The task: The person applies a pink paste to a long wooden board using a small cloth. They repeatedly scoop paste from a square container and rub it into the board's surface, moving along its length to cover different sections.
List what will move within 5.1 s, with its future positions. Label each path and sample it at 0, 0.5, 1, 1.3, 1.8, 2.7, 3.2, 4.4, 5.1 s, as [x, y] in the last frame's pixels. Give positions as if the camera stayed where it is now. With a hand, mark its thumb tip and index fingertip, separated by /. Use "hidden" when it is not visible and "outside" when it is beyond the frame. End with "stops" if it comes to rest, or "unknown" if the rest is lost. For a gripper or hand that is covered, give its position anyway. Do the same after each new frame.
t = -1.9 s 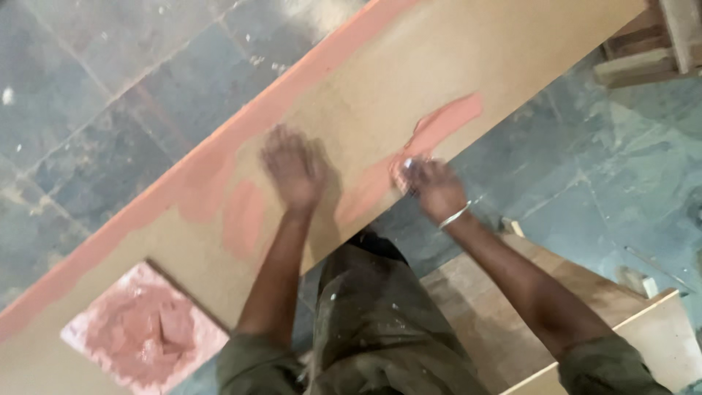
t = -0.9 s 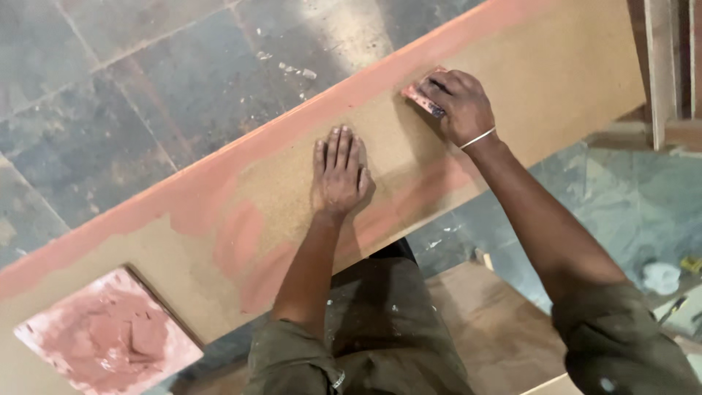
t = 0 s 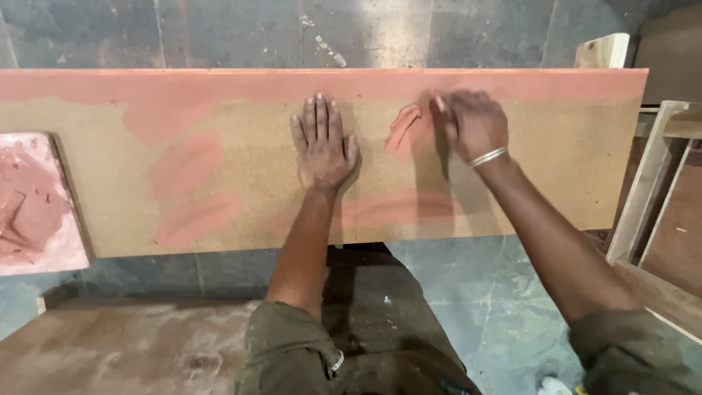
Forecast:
putty scraper with blue handle: [441, 108] [427, 168] [442, 148] [404, 218] [545, 238] [455, 210] [626, 149] [635, 144] [600, 193]
left hand: [354, 143]/[331, 106] [352, 138]/[330, 102] [352, 139]/[331, 103] [350, 137]/[330, 102] [370, 148]/[355, 116] [381, 150]/[357, 118] [495, 164]/[490, 130] [560, 143]/[542, 117] [562, 142]/[545, 114]
right hand: [435, 122]/[436, 114] [442, 179]/[422, 164] [443, 172]/[444, 148] [405, 220]/[407, 215] [553, 254]/[549, 226] [466, 213]/[462, 210] [634, 164]/[632, 144] [646, 160]/[629, 146] [609, 196]/[599, 184]

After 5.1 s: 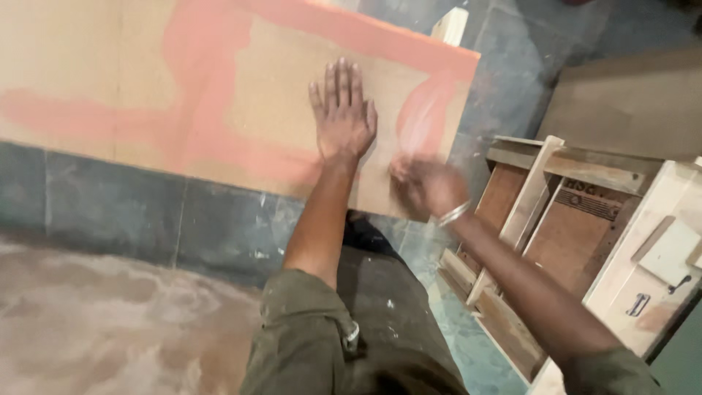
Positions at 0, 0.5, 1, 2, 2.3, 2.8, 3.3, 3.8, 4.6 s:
putty scraper with blue handle: [404, 176] [414, 209] [405, 203] [14, 198] outside outside outside outside outside
left hand: [367, 107]/[350, 70] [360, 156]/[352, 117] [330, 236]/[316, 213] outside/[15, 303] outside outside outside outside outside
right hand: [411, 181]/[403, 165] [432, 215]/[411, 201] [413, 197]/[407, 192] outside/[13, 187] outside outside outside outside outside

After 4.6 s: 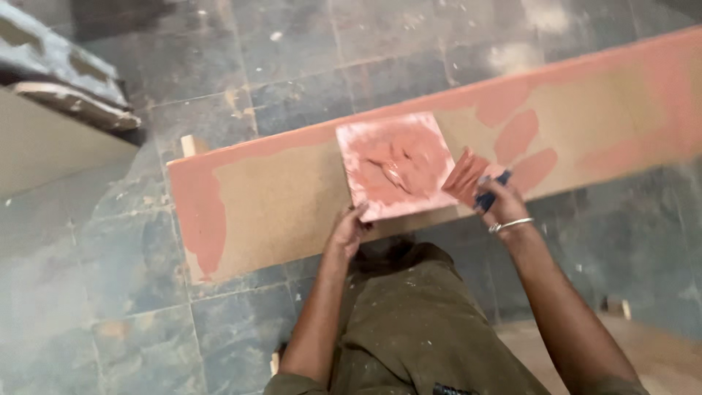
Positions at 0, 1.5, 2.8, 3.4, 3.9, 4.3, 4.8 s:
square tray of pink paste: [397, 166] [276, 154] [587, 293] [632, 223] [679, 157] outside [679, 89]
putty scraper with blue handle: [475, 181] [365, 220] [577, 320] [668, 255] [690, 190] outside outside
left hand: [362, 200]/[365, 196] [247, 207]/[246, 196] [535, 279]/[539, 278] [583, 224]/[586, 223] [643, 159]/[637, 155] [678, 139]/[671, 135] [657, 125]/[644, 118]
right hand: [485, 180]/[489, 175] [364, 226]/[362, 223] [588, 333]/[584, 316] [669, 268]/[673, 255] [701, 198]/[692, 182] outside outside

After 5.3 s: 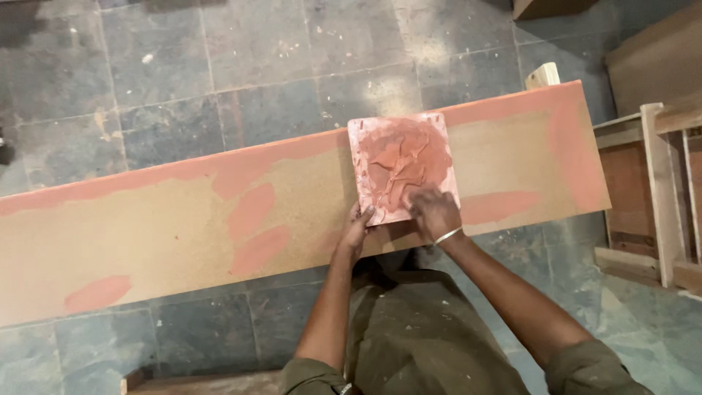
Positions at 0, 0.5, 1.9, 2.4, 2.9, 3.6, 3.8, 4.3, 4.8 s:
putty scraper with blue handle: [415, 200] [581, 157] [591, 100] [610, 110] [609, 119] [623, 103] [605, 99] [600, 91] [593, 89]
left hand: [371, 209]/[369, 199] [390, 185]/[373, 188] [580, 99]/[563, 82] [575, 99]/[561, 81] [564, 107]/[557, 86] [567, 108]/[558, 88] [567, 107]/[558, 86] [579, 97]/[562, 81] [583, 96]/[564, 81]
right hand: [417, 207]/[417, 199] [588, 164]/[588, 161] [596, 110]/[591, 96] [609, 106]/[600, 110] [617, 129]/[603, 113] [631, 113]/[617, 105] [608, 105]/[601, 92] [601, 97]/[595, 83] [597, 95]/[591, 84]

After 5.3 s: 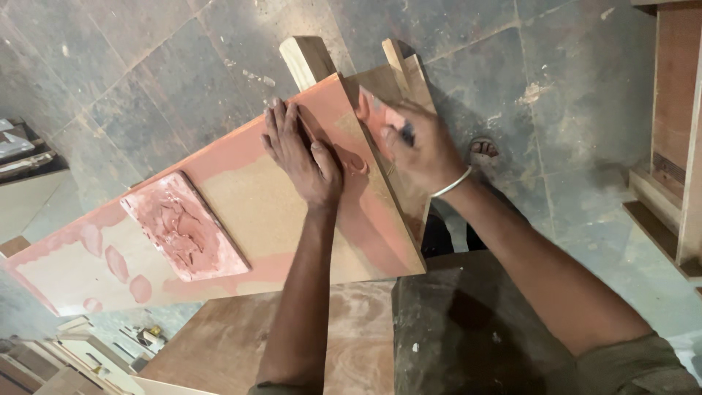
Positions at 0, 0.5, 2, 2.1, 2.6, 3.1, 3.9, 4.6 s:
putty scraper with blue handle: [380, 118] [375, 118] [414, 185] [402, 204] [421, 234] [434, 214] [465, 276] [390, 275]
left hand: [314, 139]/[290, 105] [315, 137]/[292, 104] [340, 203]/[314, 172] [341, 205]/[314, 176] [342, 208]/[317, 177] [345, 208]/[321, 176] [345, 212]/[328, 179] [325, 213]/[319, 178]
right hand: [387, 138]/[377, 115] [392, 127]/[367, 118] [427, 201]/[419, 183] [420, 212]/[412, 197] [433, 237]/[409, 227] [445, 221]/[430, 207] [466, 281]/[460, 266] [392, 284]/[385, 270]

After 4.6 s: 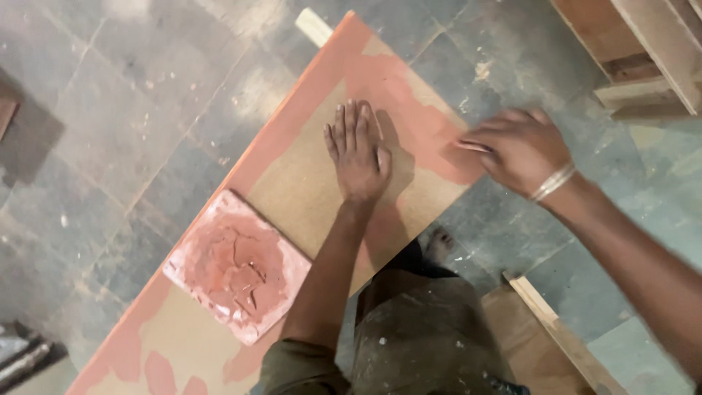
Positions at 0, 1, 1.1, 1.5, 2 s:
putty scraper with blue handle: [474, 146] [466, 199] [447, 226] [492, 174] [458, 201]
left hand: [381, 148]/[364, 107] [413, 159]/[407, 124] stops
right hand: [481, 153]/[467, 145] [466, 212]/[473, 195] [452, 227]/[459, 211] [491, 181]/[500, 166] [451, 212]/[463, 193]

